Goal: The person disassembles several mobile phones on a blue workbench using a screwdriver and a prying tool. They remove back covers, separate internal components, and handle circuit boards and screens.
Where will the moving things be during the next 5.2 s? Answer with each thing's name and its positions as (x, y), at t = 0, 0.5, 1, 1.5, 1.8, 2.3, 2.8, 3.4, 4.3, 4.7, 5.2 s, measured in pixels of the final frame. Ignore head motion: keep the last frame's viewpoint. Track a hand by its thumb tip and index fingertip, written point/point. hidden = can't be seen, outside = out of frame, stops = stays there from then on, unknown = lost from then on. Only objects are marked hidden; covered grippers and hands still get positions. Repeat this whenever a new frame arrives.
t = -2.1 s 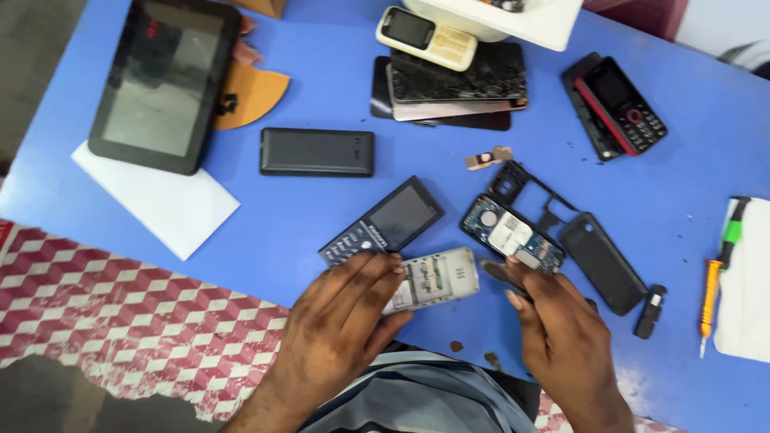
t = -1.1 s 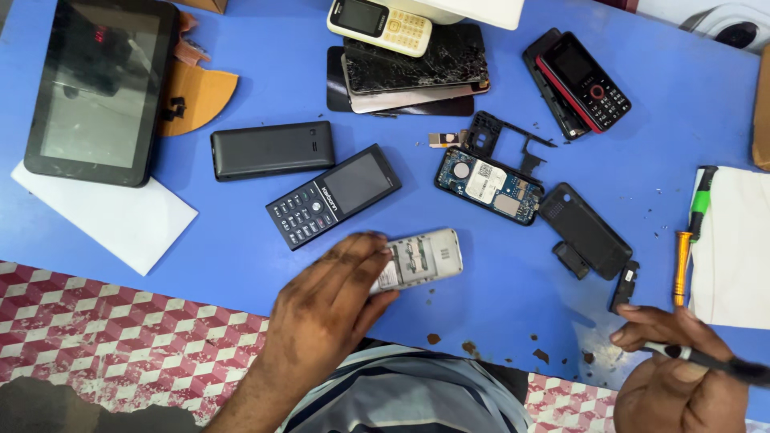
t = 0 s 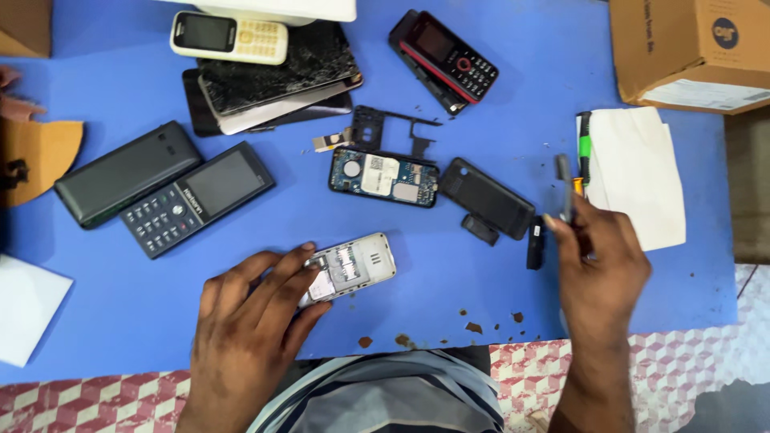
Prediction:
white phone with open back: (345, 267) (337, 270) (306, 281) (298, 285) (305, 282) (314, 276) (287, 278) (21, 364) outside stops
grey and white toothbrush: (568, 214) (528, 221) stops
red and black keypad phone: (450, 58) (450, 58) (450, 58) (450, 58) (450, 58) (450, 58) (450, 58) (450, 58) (450, 58) (449, 84) (506, 32)
left hand: (326, 306)/(310, 269) (319, 308)/(301, 271) (319, 310)/(296, 256) (319, 313)/(297, 248) (325, 310)/(301, 248) (323, 311)/(307, 249) (310, 309)/(283, 249) (135, 339)/(86, 295) (306, 221)/(305, 189) (452, 75)/(455, 65) (489, 82)/outside
right hand: (554, 220)/(576, 195) (576, 215)/(591, 201) (567, 223)/(574, 208) (569, 219)/(583, 192) (565, 216)/(576, 194) (566, 216)/(568, 201) (557, 210)/(560, 195) (524, 189)/(525, 176) (563, 221)/(564, 206) (552, 224)/(551, 210) (552, 223)/(551, 209)

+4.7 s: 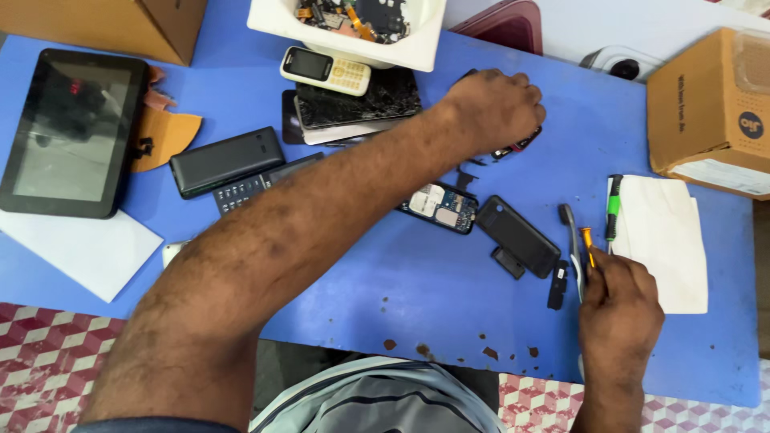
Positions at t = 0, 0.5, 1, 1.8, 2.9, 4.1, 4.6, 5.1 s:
orange screwdriver: (590, 254) (590, 254) (590, 254) (584, 252) (555, 342) (522, 368) (516, 366) (516, 345)
red and black keypad phone: (511, 130) (577, 89) (390, 269) (406, 284) (431, 284) (430, 296) (425, 290) (423, 286)
left hand: (516, 122)/(519, 115) (553, 127)/(597, 60) (397, 288)/(381, 214) (407, 315)/(385, 253) (440, 319)/(443, 256) (446, 328)/(446, 283) (425, 314)/(438, 277) (423, 299)/(432, 268)
right hand: (596, 269)/(596, 255) (596, 267)/(596, 253) (584, 273)/(585, 256) (592, 276)/(611, 252) (549, 350)/(559, 332) (514, 375)/(530, 361) (511, 367)/(526, 354) (513, 355)/(523, 343)

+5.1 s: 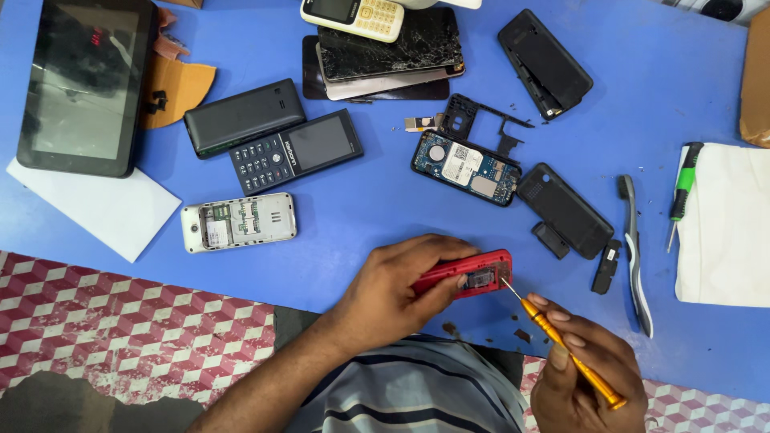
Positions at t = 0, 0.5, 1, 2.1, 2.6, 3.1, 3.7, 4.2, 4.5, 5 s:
orange screwdriver: (568, 349) (565, 350) (625, 335) (562, 260) (607, 317) (562, 343) (540, 345) (559, 355) (558, 352) (552, 329)
red and black keypad phone: (462, 274) (465, 278) (460, 274) (499, 305) (453, 273) (452, 254) (460, 250) (455, 261) (454, 258) (458, 267)
left hand: (458, 282)/(471, 248) (452, 254)/(469, 249) (462, 315)/(478, 268) (467, 353)/(480, 270) (454, 307)/(443, 223) (449, 268)/(422, 207) (456, 272)/(448, 205) (455, 276)/(426, 210) (458, 272)/(426, 210) (472, 292)/(450, 213)
right hand: (556, 347)/(569, 335) (552, 345)/(569, 334) (641, 345)/(628, 333) (561, 268)/(551, 260) (640, 354)/(609, 300) (575, 353)/(560, 321) (540, 334)/(544, 313) (552, 339)/(550, 326) (540, 334)/(542, 321) (523, 306)/(515, 301)

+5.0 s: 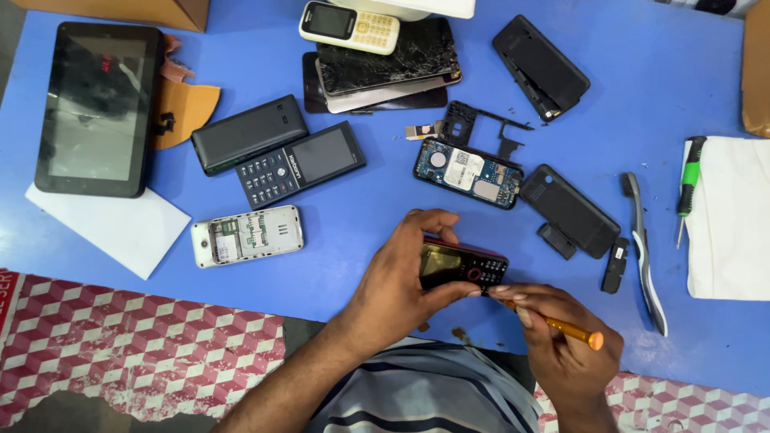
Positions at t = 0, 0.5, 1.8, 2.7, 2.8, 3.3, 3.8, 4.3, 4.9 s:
orange screwdriver: (557, 325) (580, 291) (599, 340) (592, 348) (587, 348) (566, 358) (557, 308) (501, 292) (500, 299)
red and black keypad phone: (461, 267) (480, 281) (482, 274) (479, 284) (477, 288) (461, 300) (455, 287) (440, 279) (454, 284)
left hand: (476, 292)/(450, 215) (474, 319)/(482, 257) (454, 292)/(489, 240) (457, 295)/(491, 267) (456, 297)/(489, 269) (452, 297)/(460, 285) (452, 289)/(458, 247) (436, 312)/(444, 241) (445, 311)/(429, 244)
right hand: (527, 303)/(519, 299) (576, 281)/(551, 265) (581, 340)/(587, 324) (582, 344)/(572, 336) (573, 339)/(567, 332) (541, 356)/(545, 339) (538, 303)/(534, 289) (469, 294)/(476, 278) (462, 308)/(479, 284)

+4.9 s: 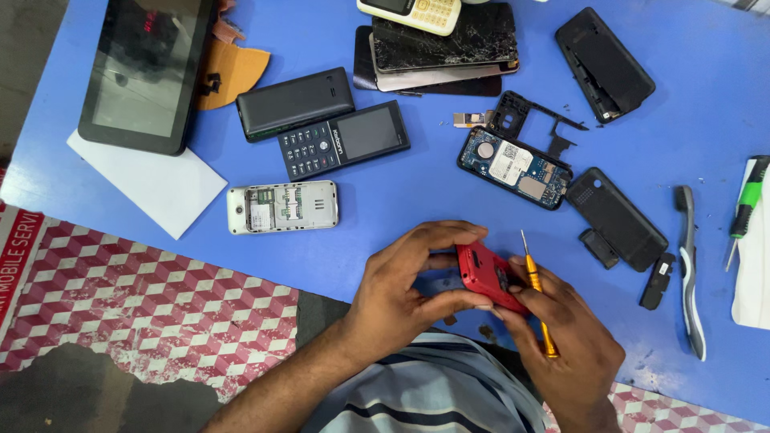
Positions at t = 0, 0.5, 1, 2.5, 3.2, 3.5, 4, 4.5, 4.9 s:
orange screwdriver: (539, 301) (539, 300) (543, 297) (557, 305) (658, 387) (649, 402) (636, 405) (620, 391) (602, 294)
red and black keypad phone: (493, 279) (492, 274) (515, 283) (520, 276) (494, 261) (499, 259) (505, 263) (497, 258) (481, 258)
left hand: (483, 305)/(474, 233) (488, 292)/(488, 224) (504, 321)/(536, 265) (524, 316)/(543, 236) (479, 236)/(474, 210) (484, 230)/(477, 209) (491, 241)/(481, 209) (492, 246)/(479, 196) (494, 245)/(481, 185)
right hand: (496, 306)/(518, 282) (499, 309)/(518, 289) (496, 313)/(521, 286) (508, 320)/(531, 294) (701, 420)/(632, 381) (642, 420)/(618, 382) (603, 394)/(610, 372) (592, 379)/(596, 360) (581, 291)/(570, 299)

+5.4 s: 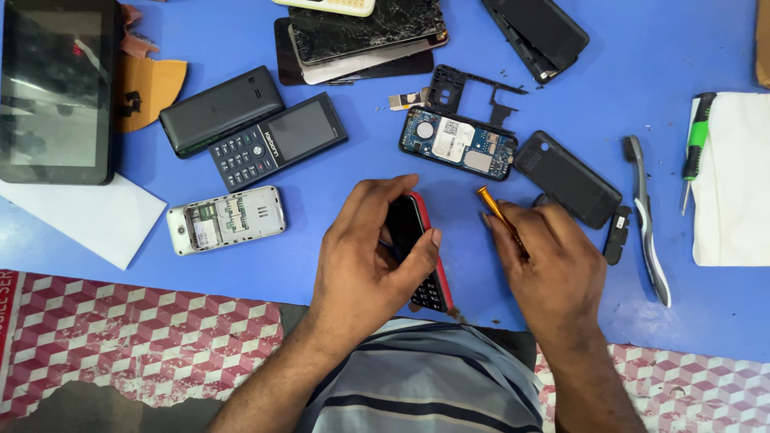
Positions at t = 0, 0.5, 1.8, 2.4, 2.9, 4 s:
red and black keypad phone: (420, 251) (428, 246) (459, 248) (462, 246) (472, 244) (499, 244)
left hand: (435, 235)/(412, 178) (441, 229)/(418, 174) (484, 281)/(435, 171) (480, 280)/(426, 167) (482, 283)/(443, 163) (520, 289)/(486, 193)
right hand: (489, 221)/(503, 207) (520, 270)/(526, 248) (492, 321)/(499, 286) (489, 307)/(503, 285) (490, 301)/(503, 271) (506, 281)/(512, 251)

